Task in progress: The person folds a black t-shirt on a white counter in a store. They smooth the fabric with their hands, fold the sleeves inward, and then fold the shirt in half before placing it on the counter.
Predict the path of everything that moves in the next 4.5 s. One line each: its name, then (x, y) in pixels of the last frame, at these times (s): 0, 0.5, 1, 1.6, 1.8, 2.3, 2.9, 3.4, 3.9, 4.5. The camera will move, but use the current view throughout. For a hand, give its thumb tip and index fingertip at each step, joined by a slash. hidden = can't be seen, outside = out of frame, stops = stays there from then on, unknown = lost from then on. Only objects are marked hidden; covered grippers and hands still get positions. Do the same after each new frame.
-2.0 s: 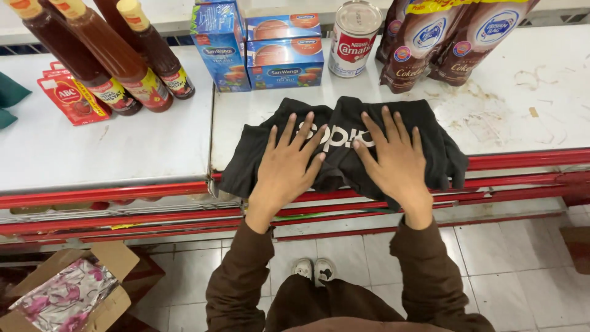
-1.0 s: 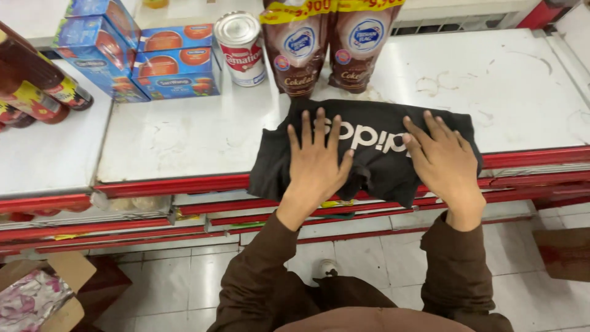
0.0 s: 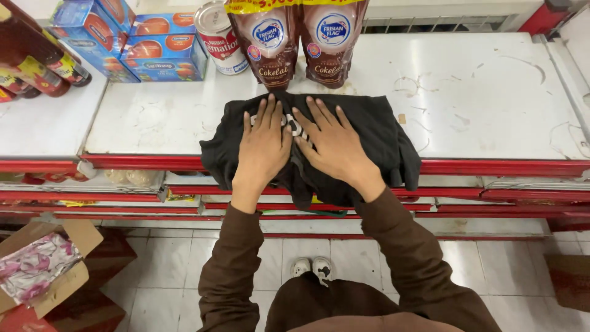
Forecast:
black Adidas t-shirt: (309, 148) (357, 144) (318, 141) (318, 135) (327, 139) (357, 140) (438, 129) (479, 132) (444, 145) (458, 134)
left hand: (289, 127)/(281, 104) (346, 141)/(348, 111) (302, 136)/(303, 107) (308, 134)/(306, 101) (322, 138)/(320, 106) (352, 142)/(346, 108) (435, 116)/(429, 82) (473, 112)/(469, 81) (436, 134)/(427, 103) (449, 127)/(445, 99)
right hand: (299, 137)/(296, 110) (354, 139)/(353, 112) (313, 135)/(311, 110) (314, 129)/(311, 102) (325, 132)/(321, 106) (362, 134)/(361, 108) (453, 109)/(445, 85) (495, 106)/(490, 81) (452, 131)/(442, 103) (470, 121)/(464, 97)

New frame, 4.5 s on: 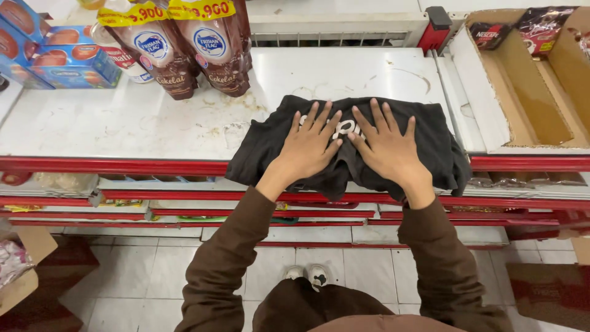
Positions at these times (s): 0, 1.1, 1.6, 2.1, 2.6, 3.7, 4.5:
black Adidas t-shirt: (348, 146) (349, 116) (372, 115) (365, 142) (351, 93) (323, 137) (345, 149)
left hand: (338, 139)/(339, 113) (339, 97)/(330, 74) (375, 102)/(374, 78) (360, 142)/(365, 109) (352, 77)/(347, 56) (315, 145)/(319, 116) (344, 157)/(345, 126)
right hand: (352, 134)/(355, 111) (353, 97)/(352, 77) (391, 99)/(392, 83) (380, 139)/(392, 113) (364, 79)/(366, 61) (331, 135)/(341, 109) (362, 147)/(356, 123)

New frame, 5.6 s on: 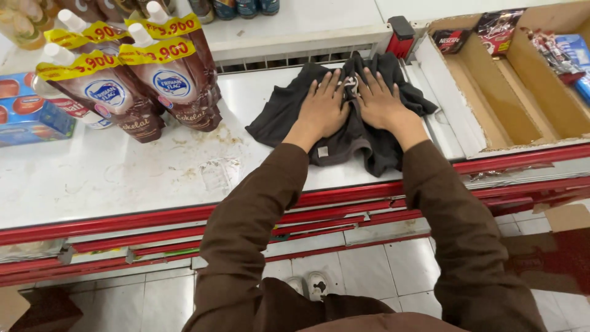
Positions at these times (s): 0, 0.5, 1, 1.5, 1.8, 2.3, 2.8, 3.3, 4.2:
black Adidas t-shirt: (346, 111) (362, 140) (363, 122) (359, 153) (277, 187) (310, 199) (378, 196) (273, 205) (389, 205)
left hand: (347, 104)/(345, 79) (358, 132)/(354, 106) (362, 121)/(361, 93) (350, 154)/(353, 125) (269, 201)/(271, 167) (310, 210)/(299, 176) (381, 201)/(378, 175) (263, 213)/(262, 198) (391, 205)/(388, 177)
right hand: (358, 96)/(359, 79) (372, 127)/(376, 104) (374, 108)/(376, 87) (366, 146)/(373, 120) (283, 193)/(293, 157) (320, 205)/(317, 183) (392, 195)/(394, 181) (274, 211)/(273, 190) (406, 205)/(403, 191)

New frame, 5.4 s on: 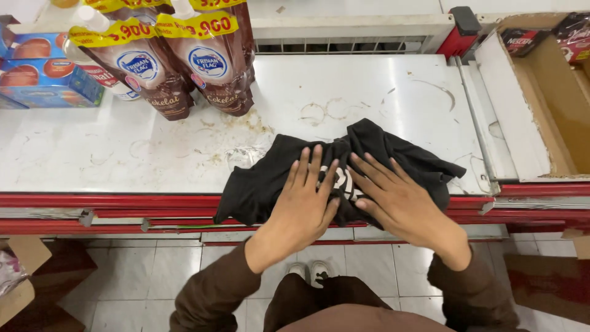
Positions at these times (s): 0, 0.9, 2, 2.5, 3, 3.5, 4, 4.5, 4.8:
black Adidas t-shirt: (341, 178) (346, 80) (351, 82) (358, 145) (351, 83) (343, 148) (351, 77) (344, 115) (335, 157)
left hand: (336, 196)/(335, 159) (344, 67)/(341, 41) (349, 68)/(345, 42) (354, 150)/(353, 116) (348, 72)/(342, 45) (342, 143)/(339, 108) (350, 67)/(345, 42) (341, 106)/(336, 77) (340, 172)/(335, 138)
right hand: (356, 198)/(347, 170) (359, 74)/(359, 49) (365, 66)/(368, 45) (373, 145)/(371, 115) (363, 79)/(367, 51) (360, 146)/(360, 117) (363, 72)/(366, 47) (352, 109)/(359, 82) (350, 162)/(355, 139)

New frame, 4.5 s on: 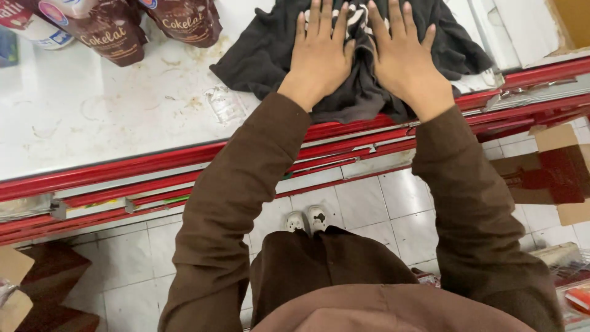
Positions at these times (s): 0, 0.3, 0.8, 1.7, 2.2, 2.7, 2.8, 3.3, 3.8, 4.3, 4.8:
black Adidas t-shirt: (358, 53) (362, 105) (392, 128) (549, 119) outside (555, 96) (552, 101) (536, 73) outside (525, 50) outside
left hand: (353, 42)/(344, 5) (368, 123)/(358, 83) (404, 141)/(386, 117) (585, 128)/(584, 109) (567, 137)/outside (568, 56)/(585, 36) (564, 69)/(585, 45) (521, 73)/(530, 48) outside (518, 52)/(540, 20) outside
right hand: (369, 44)/(375, 6) (384, 109)/(388, 78) (402, 137)/(404, 120) (583, 134)/(579, 117) outside (566, 137)/outside (570, 143)/outside (540, 102)/(548, 66) (496, 6)/outside (526, 89)/(532, 44) outside

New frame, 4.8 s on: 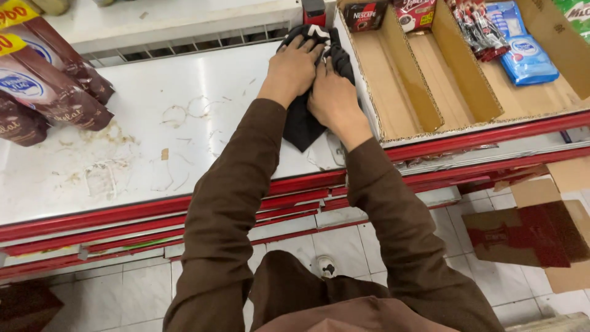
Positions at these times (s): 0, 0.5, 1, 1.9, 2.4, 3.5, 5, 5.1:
black Adidas t-shirt: (313, 83) (319, 137) (296, 93) (269, 101) (243, 149) (215, 173) (170, 181) (162, 187)
left hand: (309, 63)/(322, 47) (315, 142)/(318, 114) (296, 74)/(294, 54) (260, 99)/(255, 74) (238, 152)/(228, 128) (204, 168)/(196, 154) (144, 179)/(148, 173) (132, 180)/(128, 174)
right hand: (320, 93)/(325, 62) (321, 168)/(328, 135) (296, 97)/(301, 71) (269, 115)/(270, 88) (249, 167)/(246, 140) (217, 165)/(222, 154) (185, 180)/(171, 167) (184, 186)/(168, 174)

